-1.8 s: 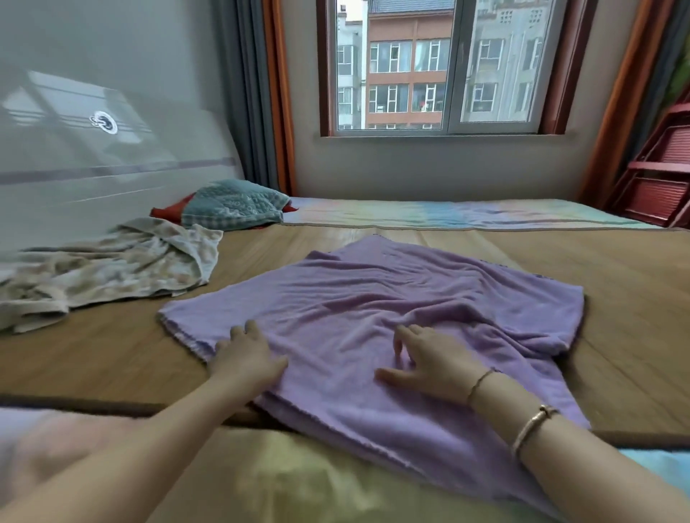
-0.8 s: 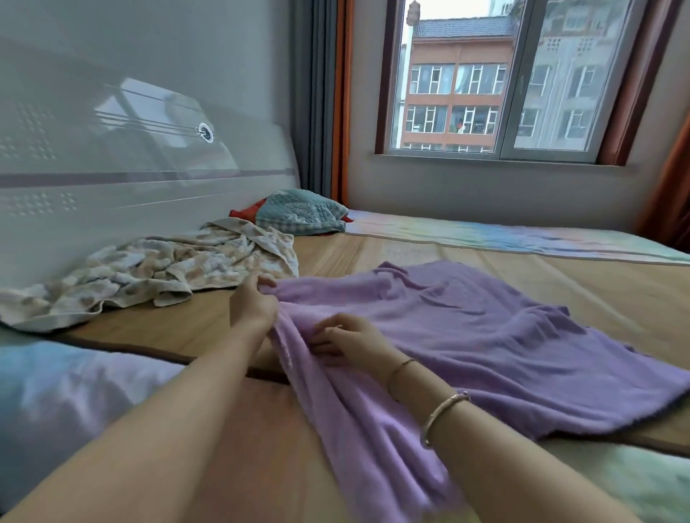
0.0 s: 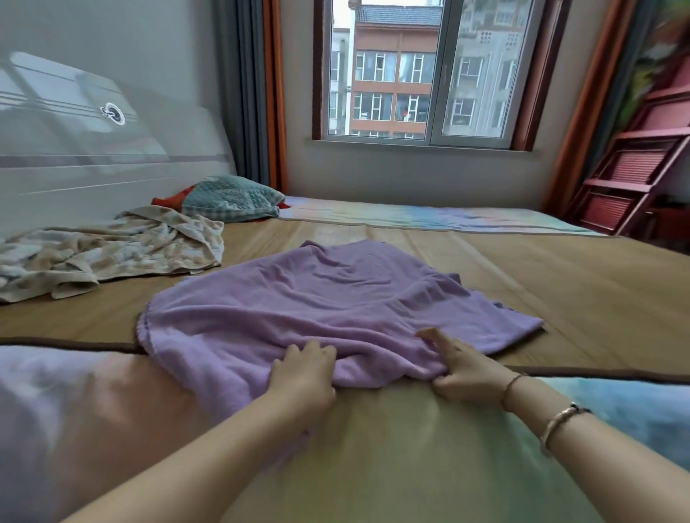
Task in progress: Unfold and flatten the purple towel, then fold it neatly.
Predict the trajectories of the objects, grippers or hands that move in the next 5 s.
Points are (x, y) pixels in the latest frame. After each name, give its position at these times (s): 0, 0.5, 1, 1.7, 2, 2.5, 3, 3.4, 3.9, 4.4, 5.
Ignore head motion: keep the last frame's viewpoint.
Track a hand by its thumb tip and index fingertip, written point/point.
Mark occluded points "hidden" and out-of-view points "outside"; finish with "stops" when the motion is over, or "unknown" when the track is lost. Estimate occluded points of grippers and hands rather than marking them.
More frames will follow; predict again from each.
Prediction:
purple towel: (329, 313) (336, 314) (331, 328) (329, 321) (325, 305) (339, 302) (317, 291) (293, 301) (256, 330) (231, 320) (287, 323)
left hand: (332, 383)/(335, 356) (319, 356)/(293, 348) (258, 328)/(265, 329) (235, 273)/(240, 279) (247, 251)/(246, 237) (198, 285)/(170, 295) (192, 326)/(200, 308) (63, 338)/(91, 323) (127, 272)/(127, 287) (153, 273)/(145, 270) (295, 282)/(283, 269)
right hand: (439, 382)/(416, 340) (433, 335)/(439, 336) (449, 338)/(458, 349) (398, 263)/(394, 256) (368, 252)/(369, 236) (306, 278)/(306, 281) (282, 353)/(276, 313) (260, 325)/(262, 331) (251, 258)/(249, 268) (225, 272)/(235, 274) (343, 288)/(351, 281)

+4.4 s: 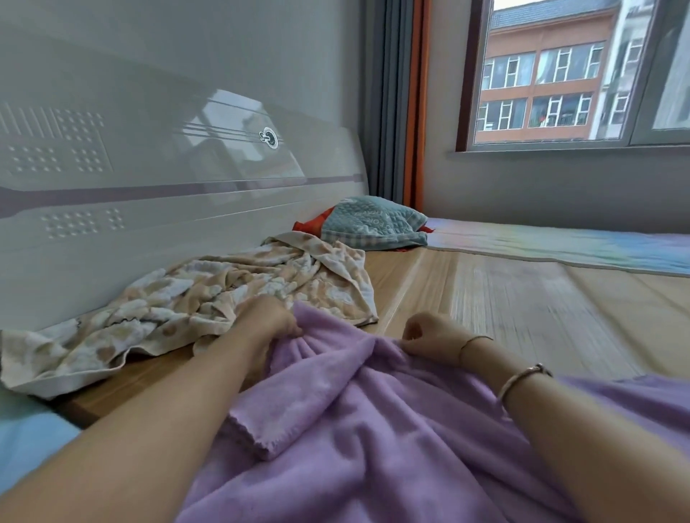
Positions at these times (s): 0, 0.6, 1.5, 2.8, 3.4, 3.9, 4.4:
purple towel: (410, 437) (515, 471) outside outside outside outside outside
left hand: (301, 334)/(291, 326) (535, 394)/(494, 354) outside/(663, 467) outside (669, 456)/(630, 397) outside outside
right hand: (395, 343)/(409, 348) (639, 421)/(649, 405) outside outside unknown

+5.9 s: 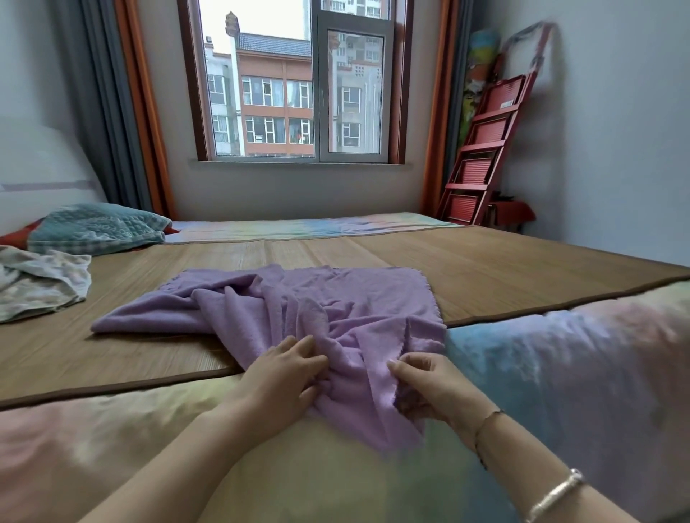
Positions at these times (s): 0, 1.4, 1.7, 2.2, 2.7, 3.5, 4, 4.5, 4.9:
purple towel: (307, 324) (305, 334) (303, 340) (305, 337) (294, 324) (287, 331) (294, 334) (313, 297) (331, 291)
left hand: (327, 386)/(321, 383) (298, 446)/(315, 385) (310, 408)/(306, 397) (334, 397)/(308, 400) (313, 309)/(320, 329) (335, 315)/(328, 325) (296, 321)/(299, 310) (331, 250)/(326, 258) (361, 251)/(341, 249)
right hand: (382, 360)/(393, 379) (377, 370)/(397, 393) (384, 397)/(420, 470) (414, 414)/(399, 424) (431, 329)/(412, 356) (432, 273)/(414, 295) (453, 246)/(438, 267) (394, 265)/(402, 244) (415, 259)/(415, 246)

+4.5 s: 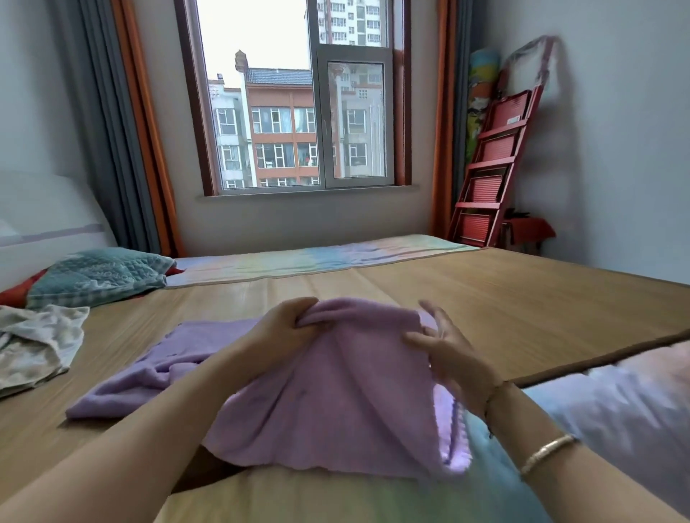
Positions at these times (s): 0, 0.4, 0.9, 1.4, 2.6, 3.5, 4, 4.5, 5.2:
purple towel: (302, 388) (333, 351) (350, 360) (298, 346) (305, 376) (244, 367) (239, 361) (268, 377) (286, 374)
left hand: (324, 322)/(319, 329) (366, 299)/(343, 299) (372, 308)/(369, 308) (226, 333)/(208, 347) (207, 421)/(202, 411) (169, 346)/(162, 339) (149, 382)/(153, 389) (144, 424)/(140, 433) (63, 438)/(45, 430)
right hand: (400, 333)/(409, 302) (427, 305)/(426, 289) (432, 313)/(434, 295) (286, 354)/(303, 342) (223, 389)/(227, 379) (163, 228)/(156, 236) (149, 298)/(145, 301) (176, 370)/(172, 360) (213, 417)/(228, 387)

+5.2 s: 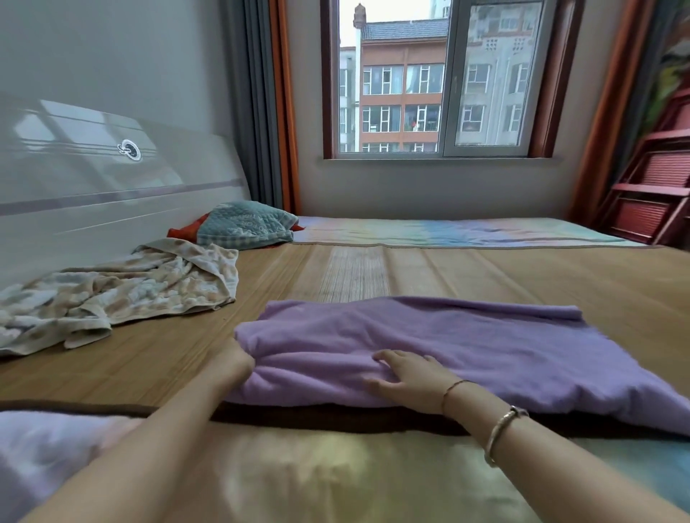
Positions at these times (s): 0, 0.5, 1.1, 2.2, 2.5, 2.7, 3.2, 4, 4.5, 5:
purple towel: (431, 354) (416, 359) (422, 357) (400, 351) (405, 349) (404, 346) (404, 346) (400, 348) (362, 342) (311, 335)
left hand: (247, 361)/(233, 350) (392, 360)/(361, 336) (253, 373)/(288, 327) (280, 321)/(286, 324) (324, 310)/(312, 301) (333, 380)/(332, 332) (238, 360)/(269, 326) (451, 350)/(442, 336) (408, 305)/(416, 315) (239, 305)/(245, 319)
right hand: (365, 377)/(372, 351) (457, 403)/(453, 353) (554, 381)/(537, 372) (481, 323)/(478, 319) (455, 311)/(455, 301) (427, 365)/(418, 322) (477, 362)/(455, 332) (547, 349)/(576, 349) (449, 279)/(487, 231) (258, 315)/(260, 311)

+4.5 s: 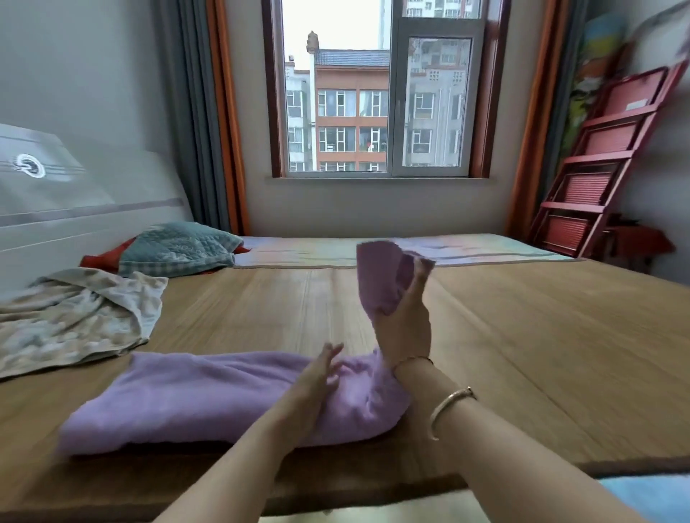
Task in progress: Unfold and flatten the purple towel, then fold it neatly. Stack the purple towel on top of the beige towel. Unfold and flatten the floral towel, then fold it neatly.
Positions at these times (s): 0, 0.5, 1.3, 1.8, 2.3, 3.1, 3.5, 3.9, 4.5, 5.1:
purple towel: (280, 394) (239, 384) (223, 396) outside hidden hidden hidden hidden hidden hidden
cream and tan floral towel: (75, 318) (75, 318) (75, 318) (75, 318) (75, 318) (75, 318) (75, 318) (75, 318) (75, 318) outside
left hand: (338, 342)/(350, 351) (132, 356)/(145, 370) (127, 368)/(115, 403) outside unknown
right hand: (380, 311)/(417, 257) (150, 369)/(157, 362) (267, 363)/(315, 353) outside unknown

